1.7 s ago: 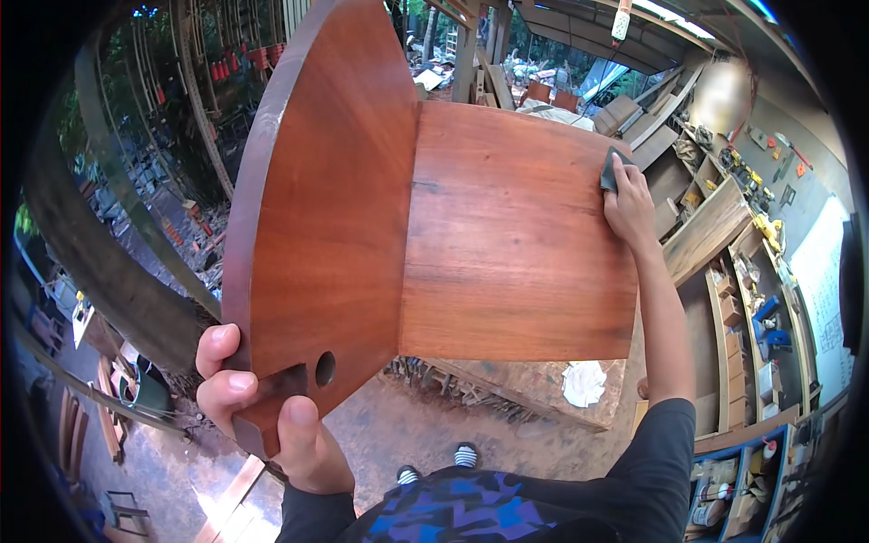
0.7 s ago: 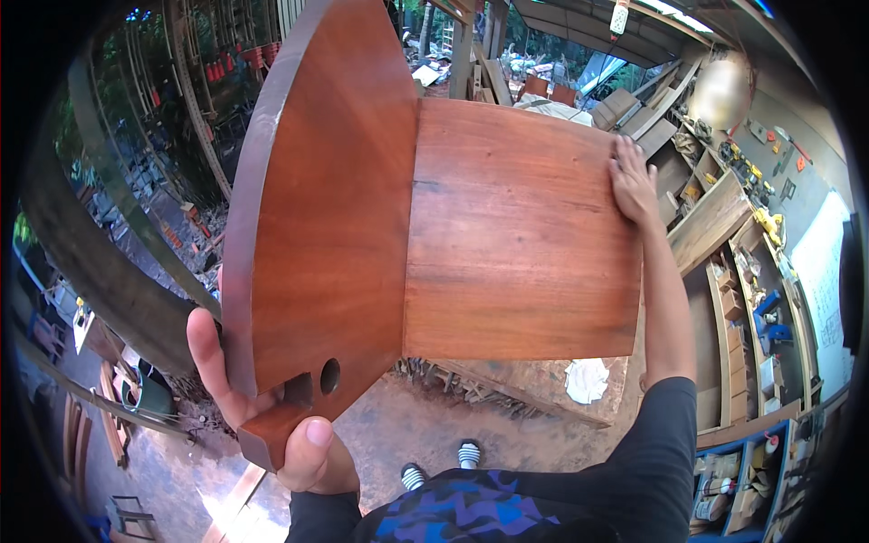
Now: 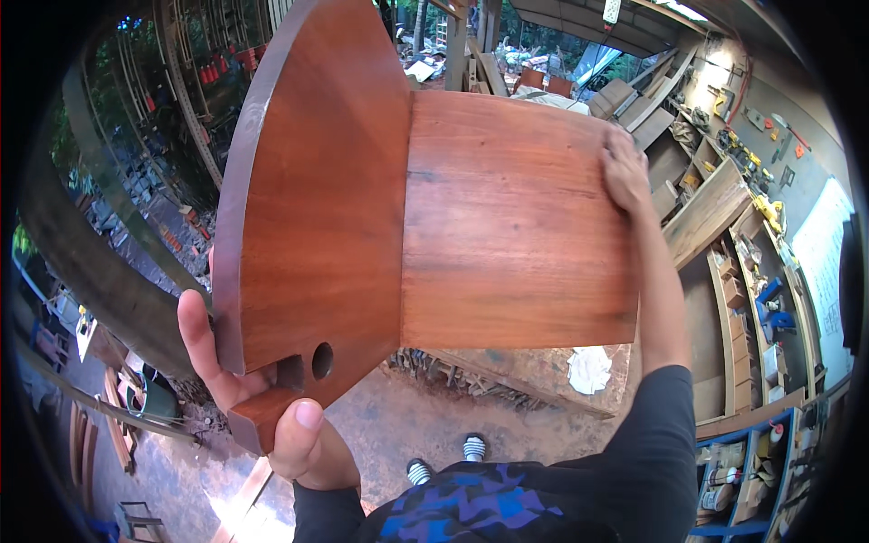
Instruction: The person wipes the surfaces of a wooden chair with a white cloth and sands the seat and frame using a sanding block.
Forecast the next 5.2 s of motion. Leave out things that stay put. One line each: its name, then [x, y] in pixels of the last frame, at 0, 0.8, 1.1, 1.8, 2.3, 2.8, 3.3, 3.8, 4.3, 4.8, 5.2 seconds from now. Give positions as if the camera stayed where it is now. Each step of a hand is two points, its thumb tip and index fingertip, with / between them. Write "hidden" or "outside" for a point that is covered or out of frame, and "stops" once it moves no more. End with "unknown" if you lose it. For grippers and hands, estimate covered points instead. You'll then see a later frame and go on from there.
reddish wooden chair: [437, 214] [356, 255] [372, 239] [379, 243] [416, 237] [409, 228] [349, 272] [360, 335] [378, 327] [382, 333] [459, 197]
dark sanding block: [615, 147] [432, 144] [491, 141] [460, 136] [447, 137] [606, 169] [481, 165] [456, 152] [443, 142] [455, 153] [618, 170]
left hand: [304, 407]/[182, 289] [298, 387]/[193, 255] [307, 379]/[195, 244] [310, 383]/[190, 257] [306, 407]/[188, 293] [324, 331]/[226, 201] [302, 333]/[214, 195] [329, 279]/[242, 155] [325, 254]/[258, 139] [328, 267]/[248, 145] [282, 280]/[206, 160]
right hand: [595, 149]/[602, 124] [418, 172]/[413, 133] [475, 167]/[473, 127] [455, 162]/[450, 128] [436, 161]/[432, 123] [585, 179]/[595, 150] [466, 193]/[464, 154] [446, 180]/[435, 146] [424, 176]/[419, 146] [439, 181]/[433, 147] [606, 180]/[613, 153]

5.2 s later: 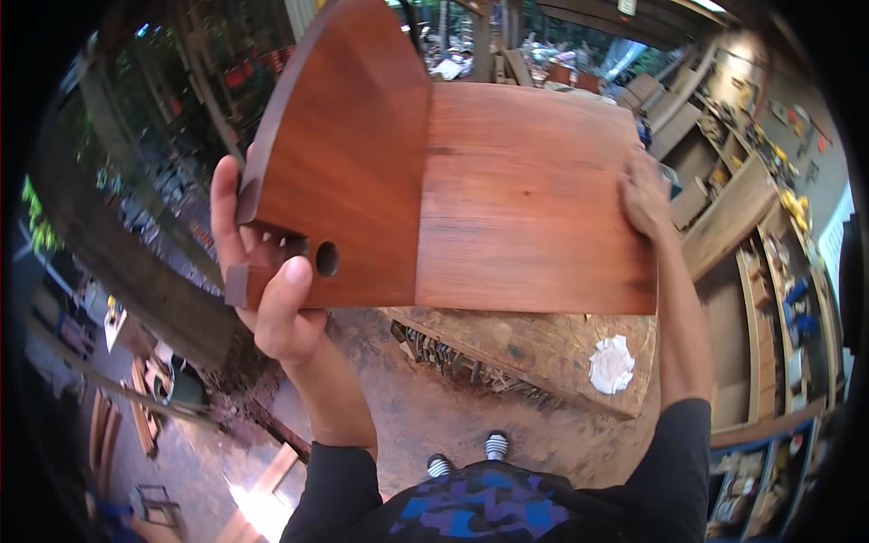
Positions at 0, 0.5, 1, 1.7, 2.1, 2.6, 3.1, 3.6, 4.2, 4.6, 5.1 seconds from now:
reddish wooden chair: [455, 193] [482, 194] [450, 202] [432, 181] [346, 220] [327, 194] [349, 219] [361, 224] [389, 213] [436, 225] [470, 222]
dark sanding block: [638, 166] [654, 197] [582, 202] [452, 192] [494, 192] [449, 183] [492, 168] [457, 187] [450, 212] [601, 229] [584, 242]
left hand: [289, 268]/[227, 165] [298, 234]/[243, 140] [293, 213]/[245, 131] [305, 207]/[254, 130] [307, 224]/[248, 135] [307, 228]/[255, 137] [311, 235]/[253, 140] [285, 239]/[233, 148] [294, 207]/[243, 134] [326, 200]/[272, 124] [295, 208]/[250, 134]
right hand: [626, 176]/[633, 149] [626, 200]/[630, 173] [564, 219]/[567, 185] [435, 222]/[440, 180] [485, 220]/[482, 182] [442, 213]/[436, 176] [477, 186]/[475, 154] [452, 216]/[447, 179] [454, 234]/[453, 196] [567, 246]/[580, 218] [555, 255]/[576, 225]

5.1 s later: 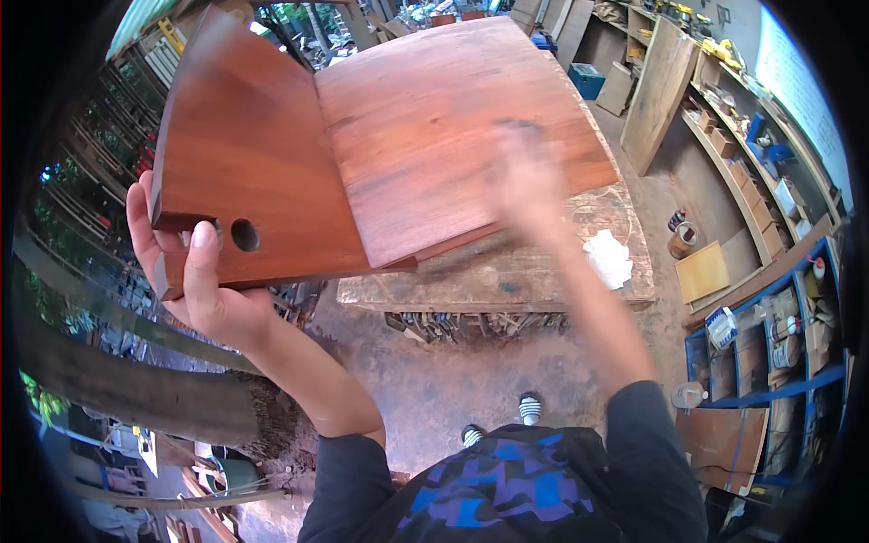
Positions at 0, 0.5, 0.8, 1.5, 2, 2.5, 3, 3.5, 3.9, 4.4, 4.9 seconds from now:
reddish wooden chair: [373, 160] [377, 157] [380, 159] [305, 181] [290, 196] [348, 166] [357, 158] [371, 152] [369, 160] [374, 157] [367, 159]
dark sanding block: [519, 144] [546, 168] [627, 169] [390, 233] [440, 219] [365, 236] [252, 255] [200, 233] [218, 215] [331, 219] [280, 190]
left hand: [200, 225]/[144, 186] [197, 199]/[149, 164] [196, 210]/[145, 172] [204, 194]/[154, 160] [194, 222]/[142, 187] [195, 207]/[144, 168] [121, 295]/[132, 175] [138, 252]/[153, 167] [131, 277]/[137, 186] [129, 265]/[137, 173] [135, 262]/[141, 172]
right hand: [495, 168]/[504, 132] [519, 197]/[526, 157] [589, 185]/[598, 154] [403, 269]/[367, 234] [437, 260]/[408, 221] [362, 265]/[355, 210] [268, 296]/[248, 211] [213, 308]/[204, 201] [209, 282]/[211, 198] [326, 248]/[336, 196] [255, 209]/[278, 159]

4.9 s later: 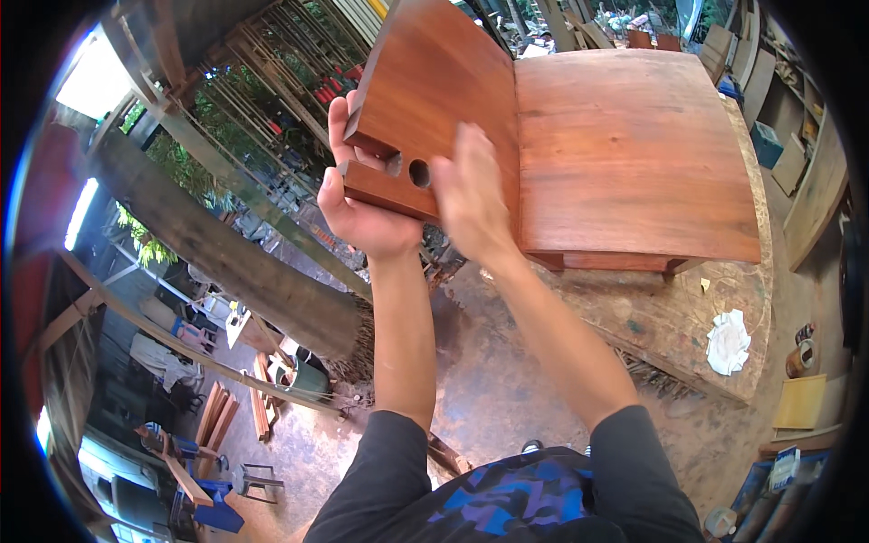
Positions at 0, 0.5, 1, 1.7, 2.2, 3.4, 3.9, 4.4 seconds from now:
reddish wooden chair: [547, 156] [556, 154] [577, 152] [564, 146] [554, 149] [559, 143] [534, 147] [560, 135]
dark sanding block: [464, 156] [406, 110] [517, 135] [510, 130] [419, 86] [497, 88] [379, 61] [494, 60]
left hand: [321, 170]/[341, 102] [312, 179]/[336, 106] [325, 203]/[355, 118] [319, 210]/[349, 125] [310, 220]/[339, 137] [356, 252]/[335, 155] [339, 266]/[322, 172] [371, 274]/[340, 166]
right hand: [439, 165]/[468, 129] [373, 143]/[406, 97] [498, 139]/[523, 126] [466, 131]/[480, 108] [378, 108]/[413, 67] [473, 74]/[487, 85] [335, 82]/[387, 48] [476, 51]/[484, 64]

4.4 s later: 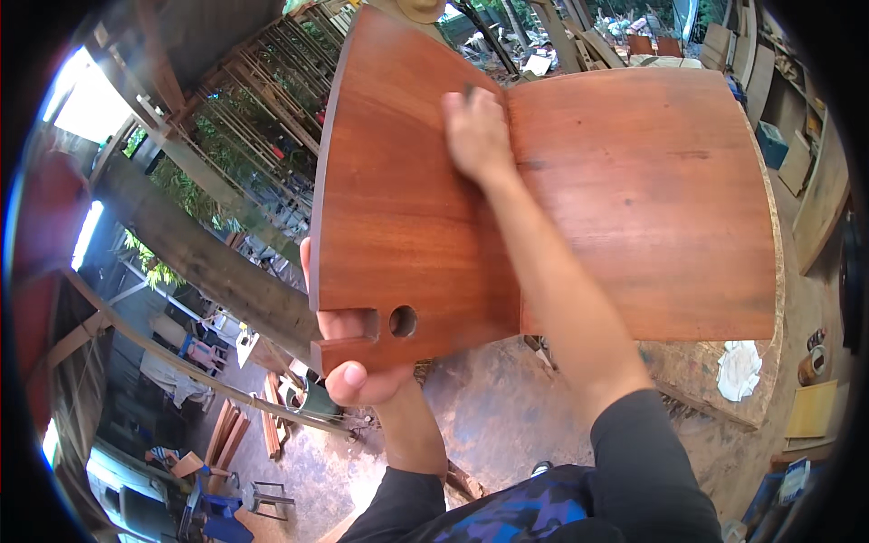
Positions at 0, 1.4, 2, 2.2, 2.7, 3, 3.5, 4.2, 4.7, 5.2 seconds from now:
reddish wooden chair: [540, 197] [535, 199] [501, 205] [498, 205] [493, 212] [513, 193] [557, 188] [564, 188] [538, 187] [522, 194]
dark sanding block: [471, 99] [483, 77] [366, 55] [422, 82] [409, 119] [401, 138] [481, 217] [686, 359] stops
white cloth: [739, 369] [739, 369] [739, 369] [739, 369] [739, 369] [739, 369] [739, 369] [732, 356] [623, 256] [432, 161]
left hand: [341, 371]/[308, 243] [349, 406]/[303, 278] [342, 400]/[299, 271] [341, 358]/[311, 233] [293, 246]/[326, 150] [315, 156]/[343, 107] [338, 110]/[365, 83] [320, 126]/[356, 107] [305, 158]/[346, 115] [303, 176]/[345, 124]
right hand: [450, 92]/[461, 103] [469, 57]/[485, 66] [385, 65]/[411, 63] [384, 87]/[415, 82] [387, 130]/[402, 109] [386, 155]/[413, 123] [472, 244]/[489, 197] [732, 368]/[739, 363] [641, 264]/[644, 256] [404, 155]/[405, 141]

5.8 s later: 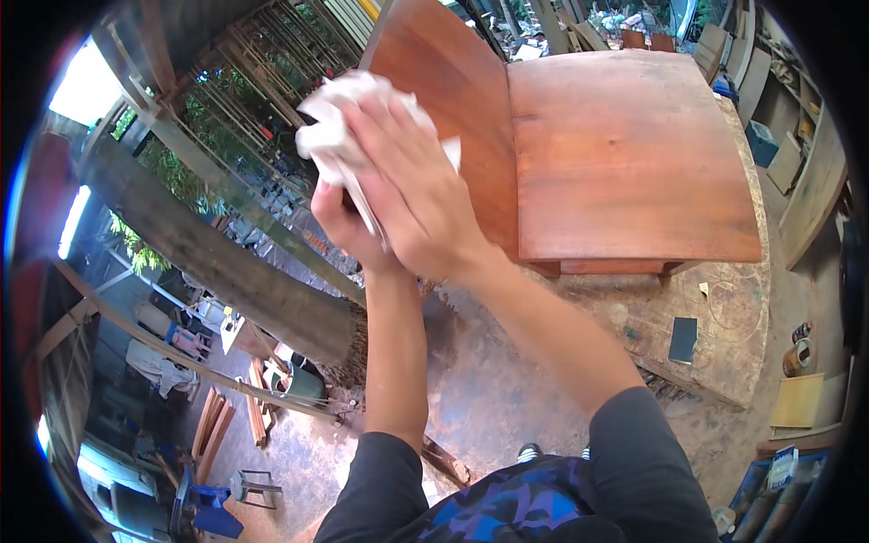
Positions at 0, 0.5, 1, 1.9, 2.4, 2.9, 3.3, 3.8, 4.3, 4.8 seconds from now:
reddish wooden chair: [546, 160] [517, 163] [499, 182] [497, 192] [536, 150] [547, 180] [577, 155] [566, 139] [561, 134] [573, 134]
white cloth: [360, 136] [487, 129] [454, 49] [533, 75] [550, 212] [690, 89] [700, 213] [730, 338] stops
left hand: [307, 182]/[342, 115] [323, 280]/[331, 169] [328, 359]/[320, 227] [338, 330]/[346, 197] [329, 221]/[348, 131] [313, 280]/[332, 177] [373, 65]/[395, 47] [404, 31]/[423, 27] [423, 17]/[441, 12] [566, 125]/[560, 81]
right hand: [375, 185]/[368, 117] [474, 124]/[472, 109] [451, 46]/[447, 36] [512, 74]/[520, 60] [531, 237]/[535, 203] [675, 91]/[674, 73] [710, 244]/[704, 220] [760, 182]/[765, 158] [597, 121]/[606, 107] [664, 133]/[665, 128]

